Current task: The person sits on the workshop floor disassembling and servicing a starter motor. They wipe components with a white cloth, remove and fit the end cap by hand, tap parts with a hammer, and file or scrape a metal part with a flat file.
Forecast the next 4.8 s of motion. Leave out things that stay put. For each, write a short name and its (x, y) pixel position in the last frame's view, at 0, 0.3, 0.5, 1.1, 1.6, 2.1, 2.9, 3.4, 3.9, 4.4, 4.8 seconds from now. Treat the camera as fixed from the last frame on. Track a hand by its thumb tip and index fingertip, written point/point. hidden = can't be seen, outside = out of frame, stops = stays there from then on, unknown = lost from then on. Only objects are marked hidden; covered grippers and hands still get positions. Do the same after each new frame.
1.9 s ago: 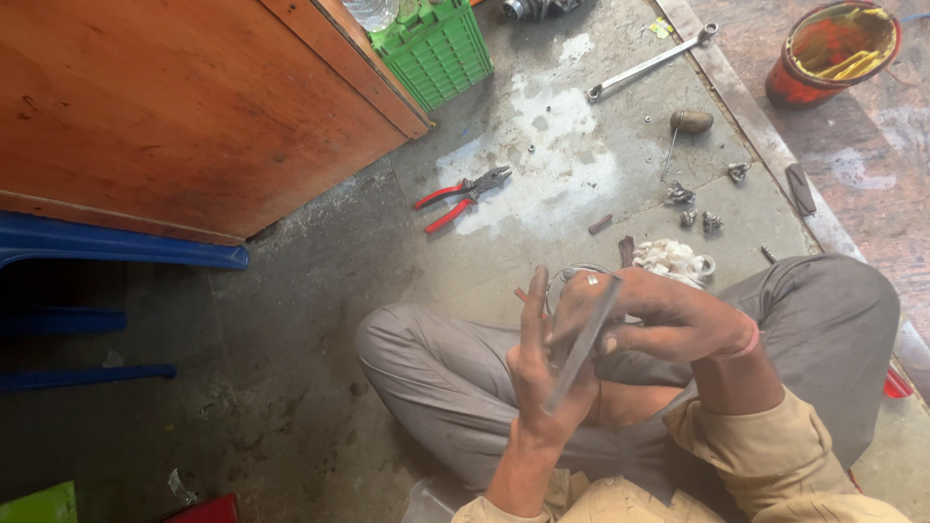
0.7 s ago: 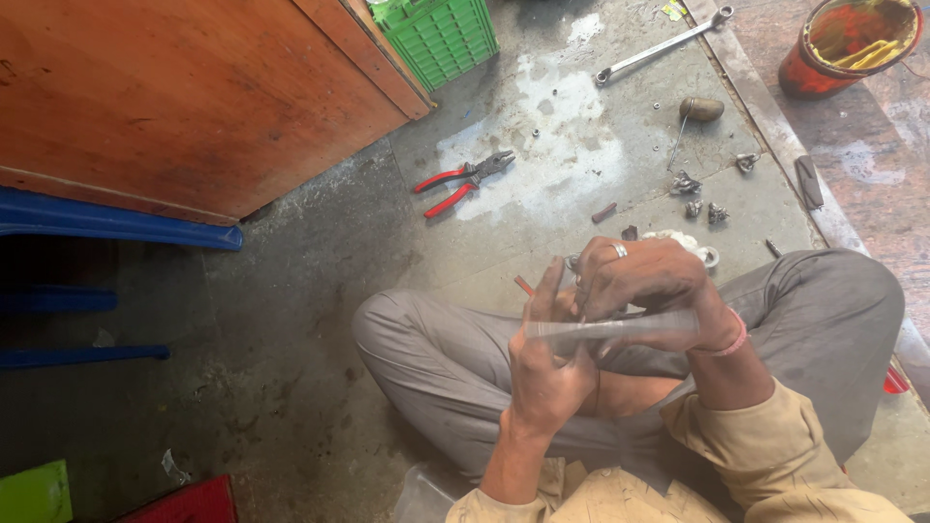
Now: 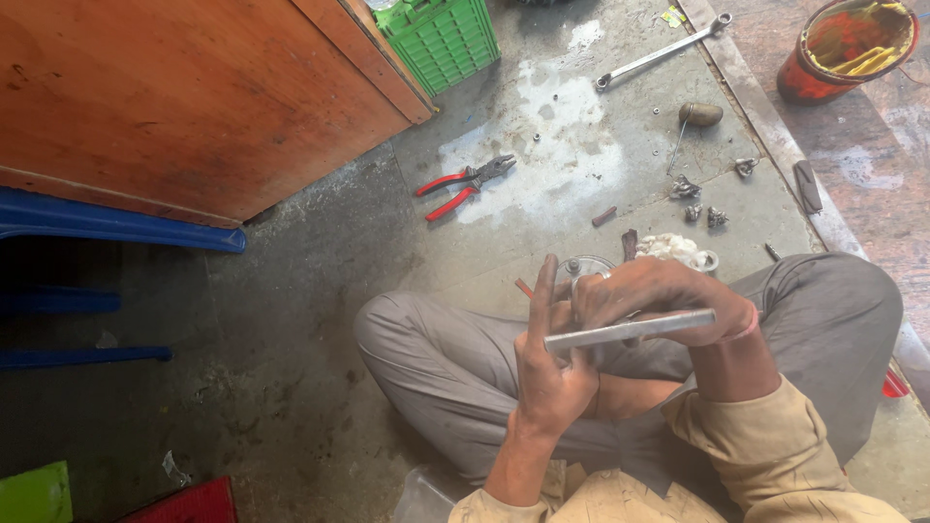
T-handle socket wrench: (619, 330) (598, 336) (599, 319) (611, 317) (604, 324) (596, 332) (599, 324) (602, 331) (595, 337) (604, 335) (619, 334)
left hand: (597, 319)/(546, 257) (615, 329)/(548, 265) (609, 327)/(552, 267) (599, 329)/(540, 250) (603, 324)/(520, 247) (597, 330)/(560, 262) (586, 330)/(560, 247) (599, 332)/(552, 265) (575, 331)/(557, 250) (602, 324)/(550, 257) (590, 333)/(561, 239)
right hand: (634, 339)/(594, 333) (603, 357)/(599, 328) (598, 354)/(599, 320) (622, 349)/(595, 319) (609, 344)/(567, 319) (591, 351)/(593, 330) (605, 344)/(592, 324) (594, 351)/(592, 321) (599, 347)/(590, 325) (602, 350)/(580, 322) (606, 348)/(600, 325)

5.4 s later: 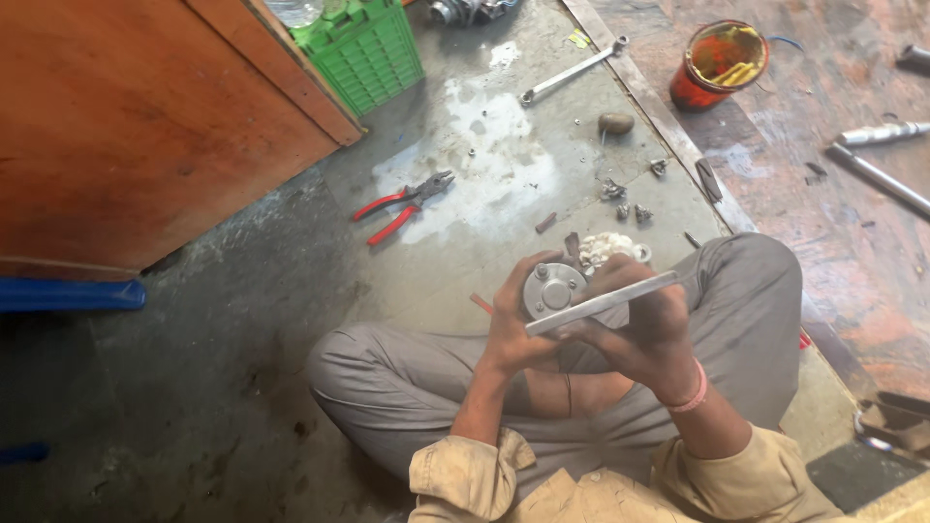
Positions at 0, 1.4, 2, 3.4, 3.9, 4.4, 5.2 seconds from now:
T-handle socket wrench: (603, 302) (678, 230) (718, 269) (687, 268) (677, 299) (683, 304) (573, 232)
left hand: (582, 330)/(557, 254) (606, 330)/(562, 248) (563, 366)/(564, 342) (620, 365)/(614, 333) (619, 353)/(605, 335) (637, 354)/(624, 342) (552, 285)/(531, 239)
right hand: (561, 327)/(577, 296) (641, 263)/(641, 240) (691, 283)/(691, 274) (678, 275)/(666, 267) (667, 305)/(662, 299) (666, 319)/(665, 307) (563, 262)/(547, 233)

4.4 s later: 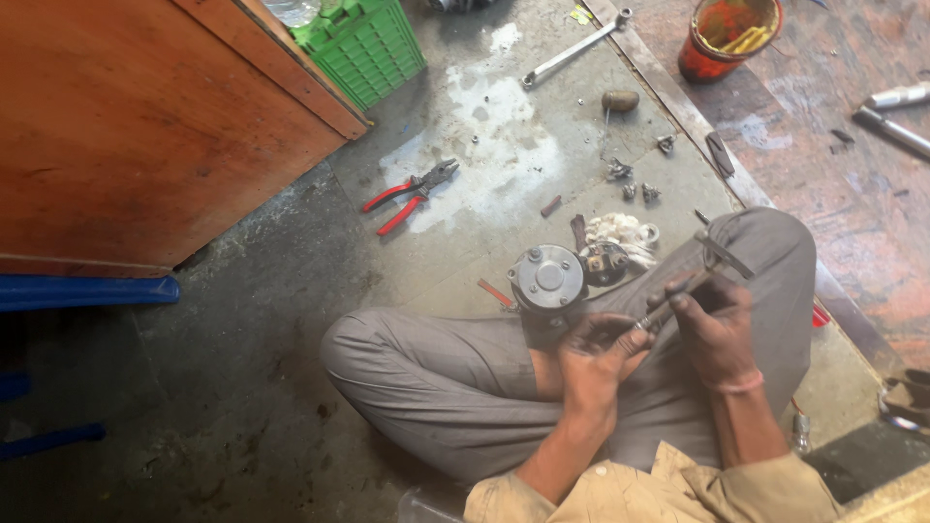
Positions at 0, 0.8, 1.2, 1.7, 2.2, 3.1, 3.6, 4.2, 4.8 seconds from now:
T-handle socket wrench: (692, 283) (571, 214) (569, 237) (531, 236) (576, 241) (510, 242) stops
left hand: (644, 335)/(631, 322) (553, 268)/(529, 223) (581, 280)/(500, 215) (505, 213)/(532, 216) (544, 247)/(555, 235) (503, 209)/(518, 202) (548, 245)/(592, 220) (521, 271)/(505, 278) (459, 257)/(479, 257)
right hand: (674, 299)/(674, 286) (562, 245)/(545, 216) (555, 260)/(557, 236) (583, 237)/(589, 216) (569, 245)/(568, 243) (563, 239)/(564, 243) (566, 243)/(560, 230) (596, 337)/(609, 295) unknown

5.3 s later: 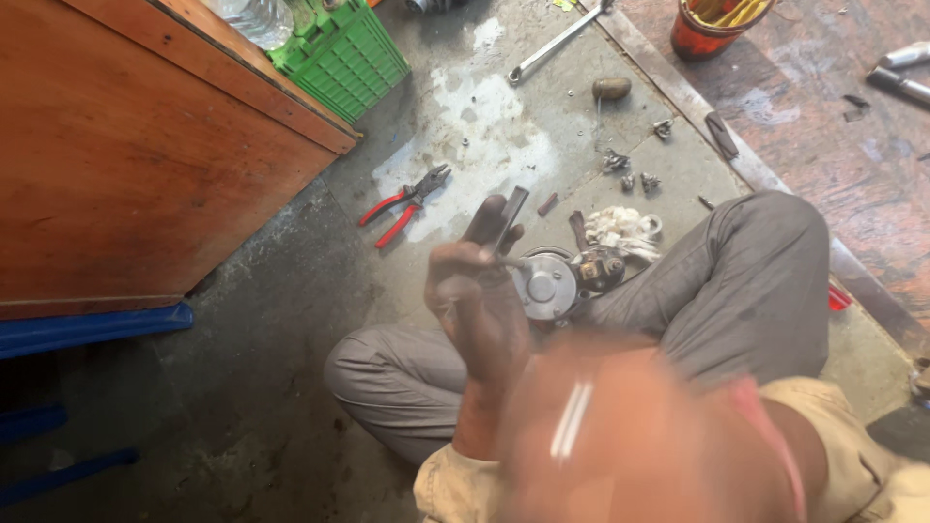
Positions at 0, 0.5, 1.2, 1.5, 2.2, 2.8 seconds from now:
T-handle socket wrench: (501, 256) (512, 257) (567, 245) (542, 222) (492, 265) (491, 257)
left hand: (457, 283)/(484, 256) (425, 268)/(508, 257) (579, 252)/(568, 227) (531, 224)/(533, 234) (503, 284)/(516, 257) (446, 217)/(499, 255)
right hand: (613, 447)/(586, 420) (640, 241)/(580, 257) (622, 232)/(579, 242) (619, 234)/(576, 249) (617, 235)/(573, 254) (610, 235)/(571, 254)

